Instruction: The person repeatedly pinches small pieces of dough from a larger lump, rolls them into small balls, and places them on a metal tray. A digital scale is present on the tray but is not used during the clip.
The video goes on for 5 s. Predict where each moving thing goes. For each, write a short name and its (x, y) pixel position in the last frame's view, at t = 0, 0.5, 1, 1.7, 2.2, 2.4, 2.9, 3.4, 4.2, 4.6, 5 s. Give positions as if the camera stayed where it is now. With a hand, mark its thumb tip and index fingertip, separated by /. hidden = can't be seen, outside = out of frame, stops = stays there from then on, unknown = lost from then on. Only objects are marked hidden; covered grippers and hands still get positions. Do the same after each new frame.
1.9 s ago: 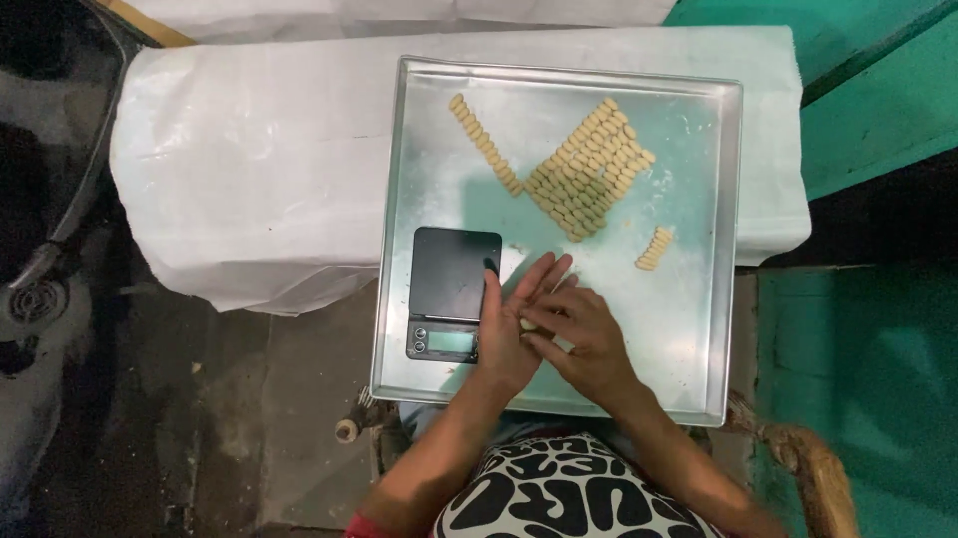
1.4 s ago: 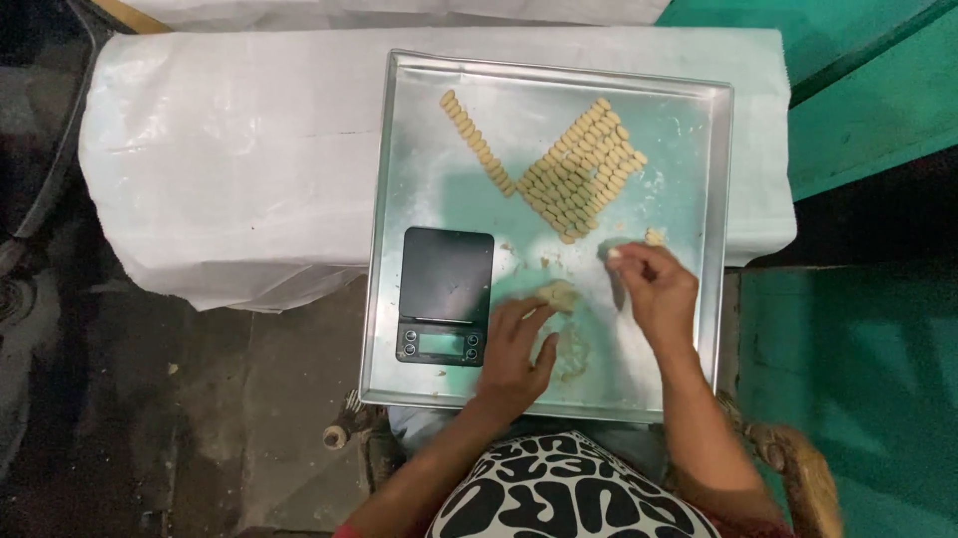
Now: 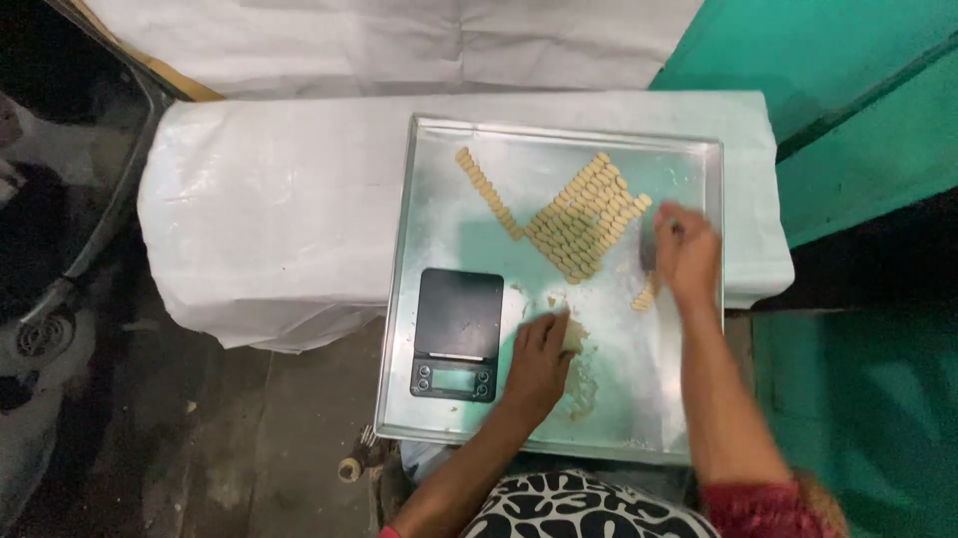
large dough lump: (572, 335) (569, 355) (583, 366) (603, 381) (594, 368) (582, 359) hidden hidden (533, 355) (533, 348) (539, 349)
left hand: (569, 346)/(569, 312) (573, 366)/(576, 337) (572, 363)/(565, 382) (593, 363)/(579, 369) (602, 389)/(572, 376) (592, 364)/(571, 364) (554, 348)/(560, 358) (579, 366)/(568, 347) (517, 344)/(535, 331) (544, 354)/(529, 338) (556, 357)/(535, 338)
right hand: (657, 220)/(658, 212) (588, 336)/(568, 340) (572, 339)/(549, 332) (606, 355)/(604, 365) (652, 330)/(599, 357) (620, 314)/(581, 341) (586, 333)/(536, 322) (589, 332)/(553, 343) (539, 376)/(541, 341) (555, 365)/(559, 346) (560, 366)/(562, 340)

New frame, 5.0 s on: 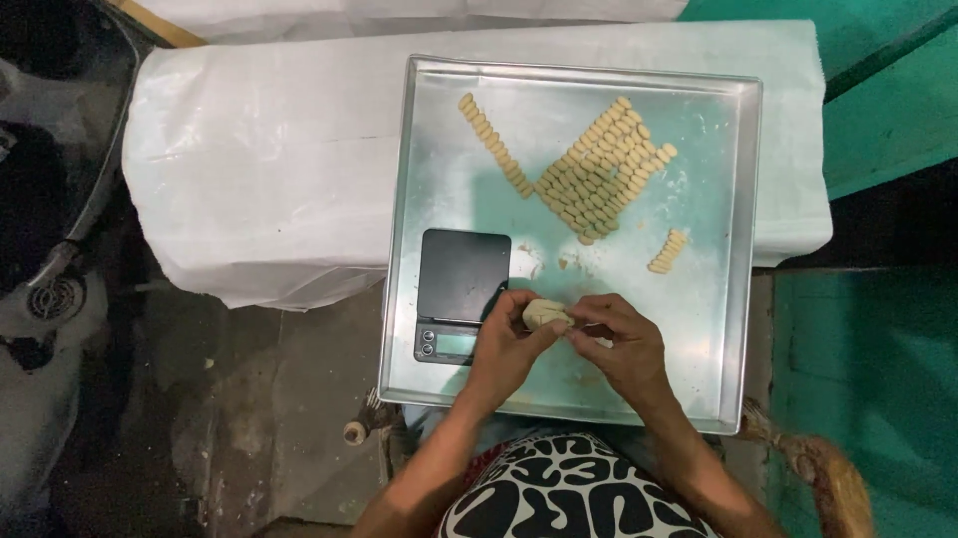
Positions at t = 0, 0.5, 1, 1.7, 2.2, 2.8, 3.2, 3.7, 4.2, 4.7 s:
large dough lump: (546, 315) (554, 320) (568, 312) (559, 304) stops
small dough pellet: hidden hidden (611, 301) (476, 286) (509, 309) (553, 340) (566, 328) (564, 332) hidden hidden
left hand: (565, 324)/(542, 303) (571, 321)/(553, 307) (581, 324)/(559, 284) (469, 289)/(473, 277) (494, 295)/(494, 287) (547, 329)/(549, 340) (557, 327)/(561, 327) (553, 323)/(563, 332) (562, 321)/(573, 322) (554, 320)/(565, 308)
right hand: (569, 333)/(572, 306) (575, 326)/(579, 317) (615, 306)/(620, 291) (598, 307)/(588, 306) (561, 330)/(562, 316) (555, 345)/(556, 323) (573, 329)/(568, 316) (565, 336)/(567, 318) (561, 336)/(563, 318) (605, 342)/(557, 246)

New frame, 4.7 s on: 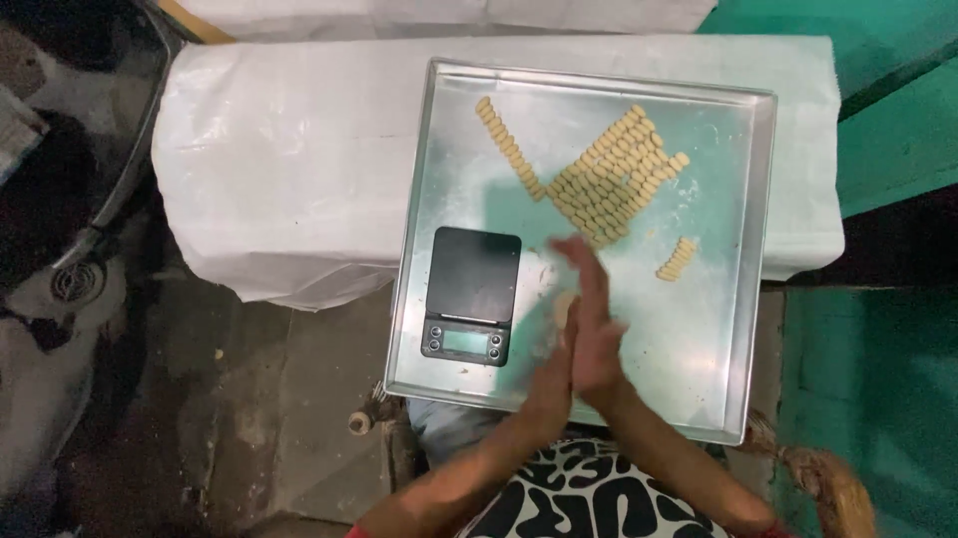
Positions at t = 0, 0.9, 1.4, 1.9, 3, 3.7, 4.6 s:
large dough lump: (564, 309) (564, 309) (564, 309) (564, 309) (593, 319) hidden (574, 341)
small dough pellet: hidden hidden (535, 309) (543, 196) stops
left hand: (562, 318)/(573, 308) (541, 294)/(591, 266) (488, 269)/(554, 252) (533, 357)/(546, 347) (540, 367)/(547, 361) (545, 364)/(552, 358) (561, 305)/(579, 316)
right hand: (612, 337)/(569, 243) (597, 306)/(608, 231) (529, 320)/(536, 301) (541, 199)/(545, 203) (569, 318)/(584, 294) (657, 221)/(668, 241) (594, 306)/(558, 290)

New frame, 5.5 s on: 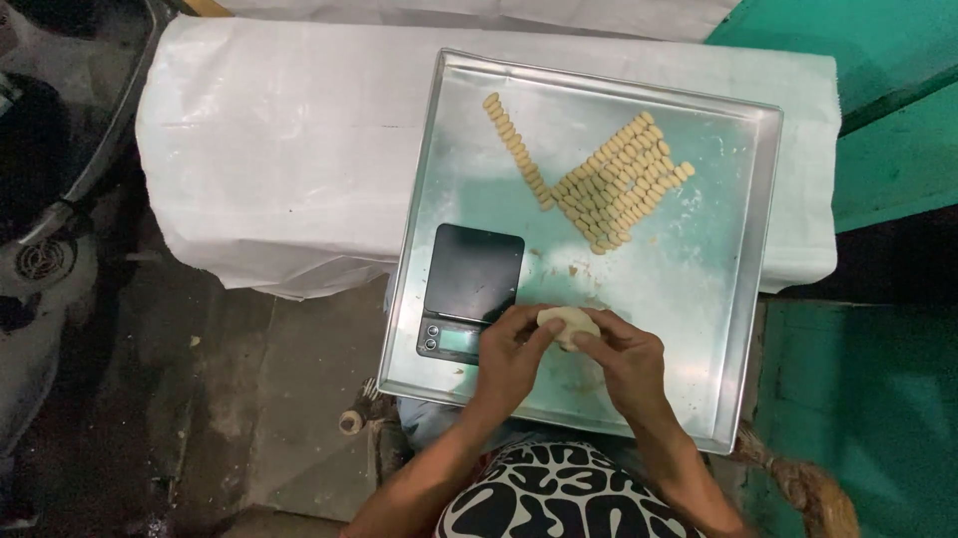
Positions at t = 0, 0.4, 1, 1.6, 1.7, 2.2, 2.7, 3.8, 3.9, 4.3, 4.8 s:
large dough lump: (567, 324) (570, 328) (584, 327) (588, 329) (577, 320) stops
small dough pellet: hidden hidden hidden (610, 328) (605, 330) (493, 285) (508, 291) (579, 337) (582, 340) (580, 345) (575, 346)
left hand: (556, 321)/(555, 305) (566, 324)/(563, 310) (588, 336)/(589, 307) (595, 333)/(597, 302) (601, 341)/(603, 315) (488, 289)/(495, 275) (511, 296)/(508, 286) (581, 340)/(579, 324) (579, 339)/(579, 325) (579, 341)/(584, 333) (588, 349)/(587, 342)
right hand: (576, 335)/(580, 307) (584, 346)/(593, 307) (593, 339)/(595, 328) (610, 334)/(614, 321) (606, 335)/(611, 322) (606, 328)/(600, 318) (584, 337)/(585, 322) (582, 350)/(588, 328) stops

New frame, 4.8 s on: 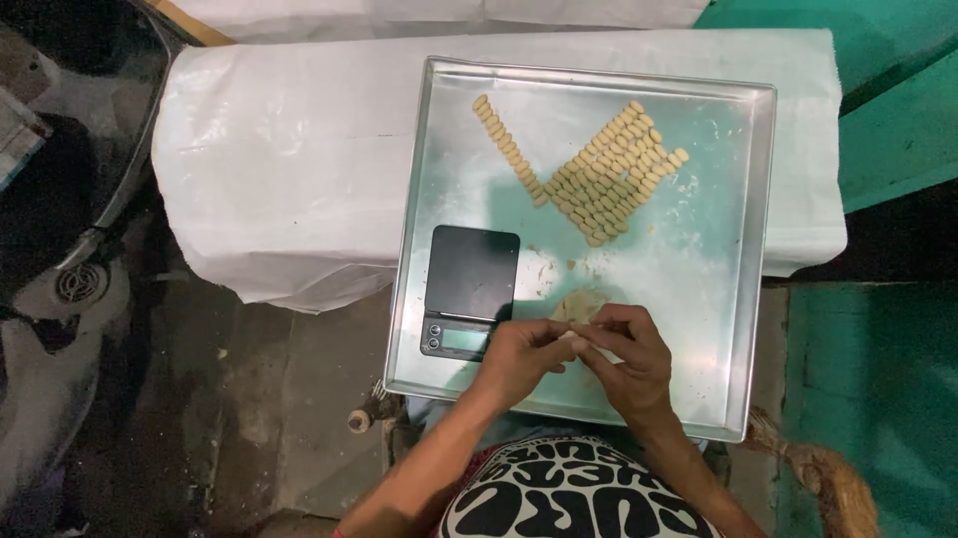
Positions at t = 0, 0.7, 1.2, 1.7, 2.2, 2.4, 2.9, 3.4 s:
small dough pellet: (569, 338) (569, 350) (560, 341) (552, 332) (544, 323) (525, 318) (536, 255) (523, 282)
left hand: (582, 340)/(582, 333) (590, 349)/(601, 325) (551, 305)/(599, 293) (549, 331)/(555, 268) (498, 270)/(571, 246) (472, 268)/(536, 233) (467, 280)/(504, 250) (475, 349)/(481, 333)
right hand: (576, 342)/(578, 323) (570, 350)/(567, 346) (585, 375)/(566, 264) (610, 336)/(609, 224) (576, 287)/(589, 252) (520, 331)/(520, 310) (542, 248)/(540, 240) (533, 276)/(533, 260)

